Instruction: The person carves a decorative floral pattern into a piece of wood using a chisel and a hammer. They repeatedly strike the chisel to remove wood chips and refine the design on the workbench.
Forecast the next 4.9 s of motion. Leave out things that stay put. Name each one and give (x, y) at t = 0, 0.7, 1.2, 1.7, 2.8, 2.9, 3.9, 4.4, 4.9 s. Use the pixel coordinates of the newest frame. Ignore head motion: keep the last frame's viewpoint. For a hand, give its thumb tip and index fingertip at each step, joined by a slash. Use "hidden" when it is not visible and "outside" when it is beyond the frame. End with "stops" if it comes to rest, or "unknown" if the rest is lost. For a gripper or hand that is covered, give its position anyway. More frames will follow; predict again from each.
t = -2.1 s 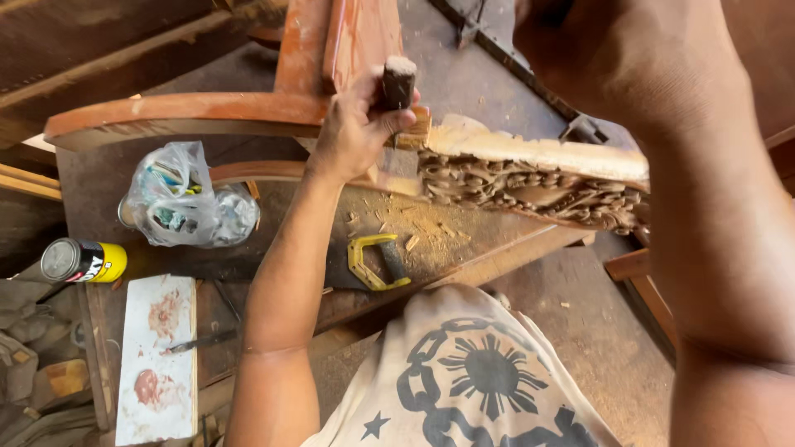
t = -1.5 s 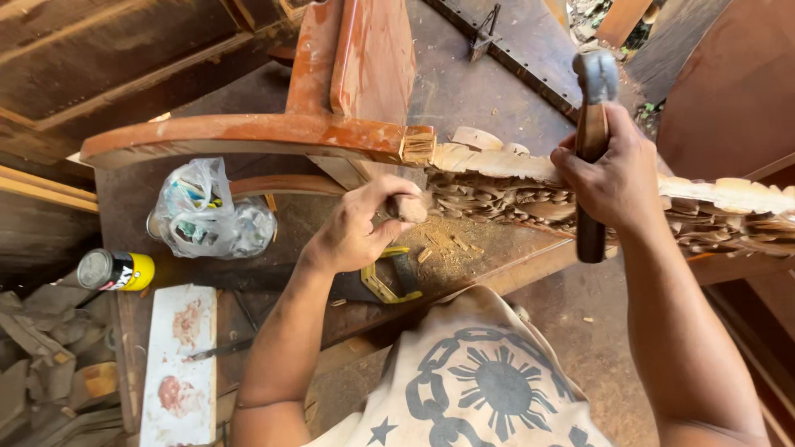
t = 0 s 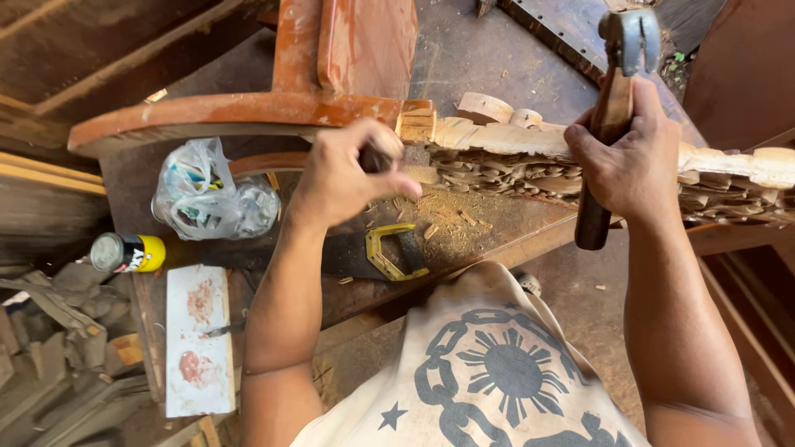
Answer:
wooden-handled chisel: (376, 158) (444, 39) (441, 47) (439, 55) (351, 145) (329, 87) (433, 67) (419, 72) (436, 72)
claw hammer with wooden handle: (614, 114) (631, 104) (514, 57) hidden (597, 86) (599, 76) (520, 74) (485, 73) (547, 61)
left hand: (412, 180)/(403, 149) (489, 34)/(470, 43) (487, 54)/(470, 53) (478, 48)/(463, 56) (401, 133)/(395, 135) (378, 83)/(376, 93) (471, 67)/(462, 65) (466, 67)/(451, 78) (474, 71)/(458, 71)
right hand: (575, 125)/(599, 119) (588, 123)/(609, 75) (538, 74)/(531, 25) (569, 56)/(559, 14) (596, 100)/(575, 29) (590, 112)/(579, 30) (548, 72)/(516, 19) (532, 65)/(504, 32) (534, 64)/(530, 62)

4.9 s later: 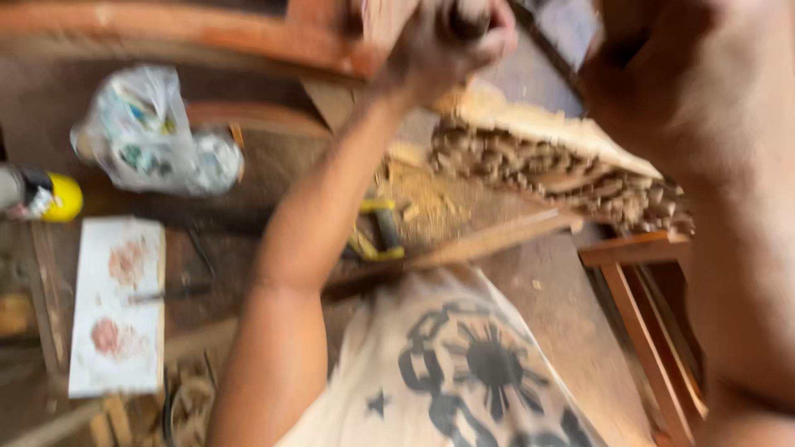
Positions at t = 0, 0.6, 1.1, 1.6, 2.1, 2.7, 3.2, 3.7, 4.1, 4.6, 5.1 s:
wooden-handled chisel: (465, 25) (430, 24) (455, 20) (462, 28) (463, 22) (458, 32) (452, 21) (455, 21) (467, 24) (463, 19) (459, 14)
claw hammer with wooden handle: (619, 31) (617, 57) (613, 45) (606, 43) (674, 23) (555, 9) (547, 24) (650, 53) (663, 45) (568, 24) (638, 8)
left hand: (509, 32)/(487, 29) (482, 36)/(453, 43) (509, 24)/(497, 24) (512, 45)/(494, 50) (513, 21)/(489, 34) (515, 49)/(497, 42) (508, 40)/(496, 38) (515, 44)/(504, 42) (519, 38)/(504, 38) (517, 59)/(500, 51) (506, 46)/(491, 46)
right hand: (603, 33)/(600, 29) (616, 92)/outside (600, 88)/(598, 2) (598, 70)/outside (600, 75)/(594, 20) (571, 49)/(564, 13) (560, 49)/(547, 3) (646, 86)/outside (639, 66)/outside (625, 37)/(614, 17) (608, 38)/(607, 51)

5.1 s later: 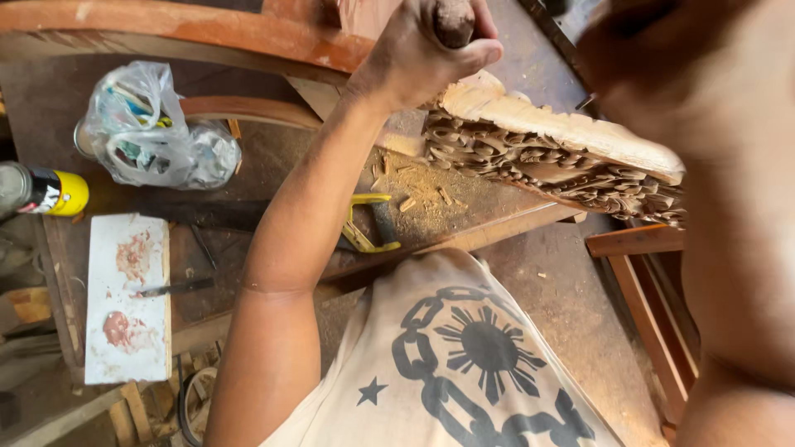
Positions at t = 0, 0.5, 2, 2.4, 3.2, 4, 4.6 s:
wooden-handled chisel: (452, 27) (446, 62) (508, 135) (514, 133) (502, 132) (488, 124) (416, 55)
claw hammer with wooden handle: (627, 19) (640, 53) (622, 264) (629, 264) (638, 214) (694, 223) (662, 210)
left hand: (499, 57)/(485, 57) (499, 71)/(479, 69) (559, 138)/(561, 136) (566, 140)/(569, 134) (555, 120)/(552, 119) (531, 120)/(556, 92) (429, 87)/(429, 48)
right hand: (599, 48)/(597, 61) (642, 84)/outside (593, 267)/(607, 250) (598, 260)/(615, 245) (604, 207)/(636, 195) (615, 215)/(639, 210) (622, 204)/(649, 195)

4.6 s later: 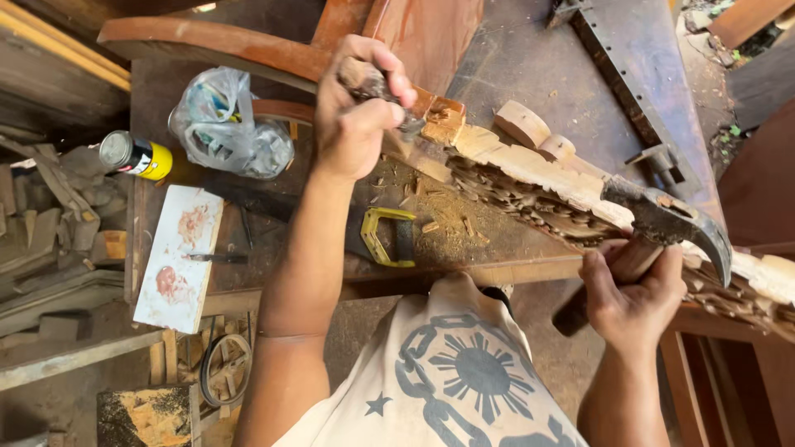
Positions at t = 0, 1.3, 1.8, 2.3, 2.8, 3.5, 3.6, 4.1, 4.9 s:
wooden-handled chisel: (383, 99) (432, 101) (408, 106) (382, 111) (354, 117) (437, 76) (422, 74) (452, 92) (460, 86)
claw hammer with wooden handle: (627, 266) (616, 271) (481, 107) (466, 127) (573, 189) (571, 162) (567, 156) (529, 136) (545, 82)
left hand: (397, 126)/(392, 96) (457, 107)/(447, 87) (462, 115)/(456, 77) (462, 132)/(458, 101) (386, 119)/(377, 104) (474, 73)/(471, 78) (463, 72)/(461, 77) (492, 96)/(478, 91) (494, 94)/(487, 84)
right hand: (589, 254)/(617, 249) (590, 272)/(616, 218) (535, 151)/(488, 58) (515, 162)/(483, 64) (567, 218)/(571, 127) (572, 189)/(556, 84) (565, 187)/(545, 81) (541, 163)/(497, 65) (548, 120)/(507, 42)

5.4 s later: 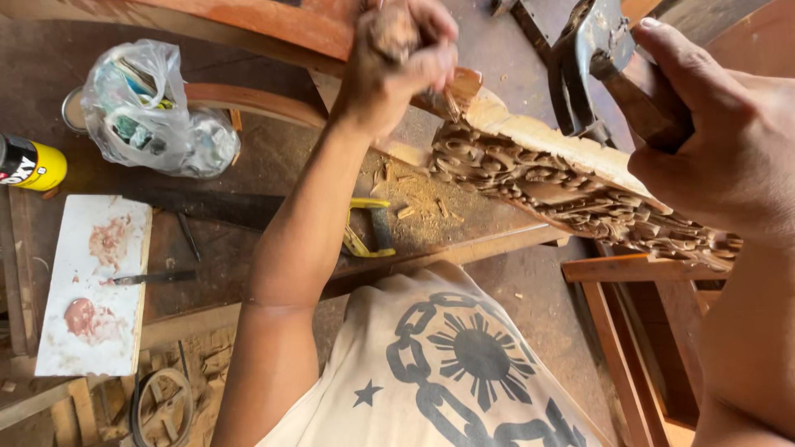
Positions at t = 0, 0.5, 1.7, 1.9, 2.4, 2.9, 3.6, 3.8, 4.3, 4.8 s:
wooden-handled chisel: (407, 52) (467, 35) (408, 100) (403, 124) (518, 153) (510, 145) (513, 146) (513, 144) (516, 143) (509, 148)
claw hammer with wooden handle: (646, 102) (689, 69) (620, 279) (638, 295) (651, 281) (639, 288) (632, 292) (629, 294) (687, 268) (639, 253)
left hand: (452, 56)/(452, 53) (512, 39)/(505, 44) (433, 89)/(434, 99) (440, 123)/(434, 126) (566, 183)/(586, 172) (556, 172)/(567, 164) (558, 169)/(569, 163) (559, 166)/(567, 161) (557, 153)/(569, 141) (558, 152)/(559, 142)
right hand: (647, 125)/(649, 20) (649, 118)/(660, 60) (590, 290)/(598, 280) (606, 298)/(622, 275) (610, 289)/(644, 248) (601, 293)/(632, 252) (594, 298)/(626, 252) (592, 301)/(624, 257) (665, 264)/(705, 236) (608, 232)/(624, 222)

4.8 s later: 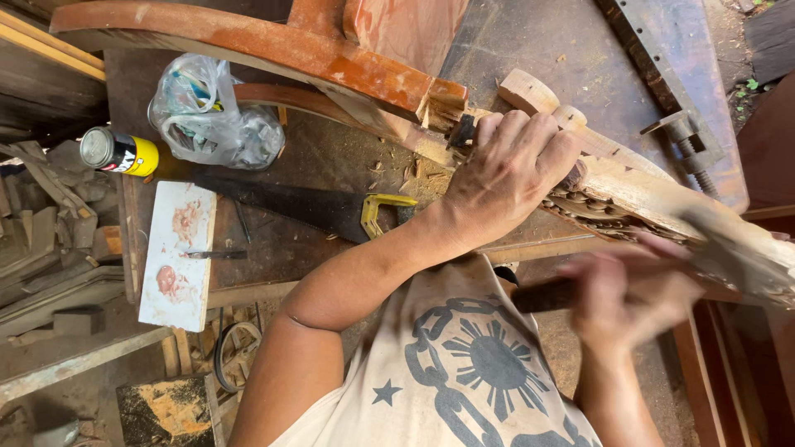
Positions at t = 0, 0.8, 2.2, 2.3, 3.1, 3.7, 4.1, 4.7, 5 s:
wooden-handled chisel: (503, 149) (501, 152) (508, 154) (508, 154) (507, 146) (517, 137) (505, 134) (496, 131) (343, 70)
claw hammer with wooden handle: (640, 279) (607, 259) (650, 302) (650, 300) (688, 312) (632, 292) (599, 253) (598, 245) (720, 292)
left hand: (560, 154)/(559, 145) (562, 138)/(557, 129) (574, 165)/(574, 155) (572, 165)/(572, 155) (569, 150)/(572, 143) (564, 123)/(566, 117) (553, 121)/(552, 116) (535, 126)/(549, 107) (372, 75)/(368, 55)
right hand: (608, 250)/(626, 242) (582, 247)/(616, 233) (617, 291)/(641, 265) (616, 290)/(640, 266) (649, 292)/(690, 279) (621, 248)/(626, 241) (576, 249)/(598, 228) (581, 238)/(612, 224) (683, 287)/(740, 247)

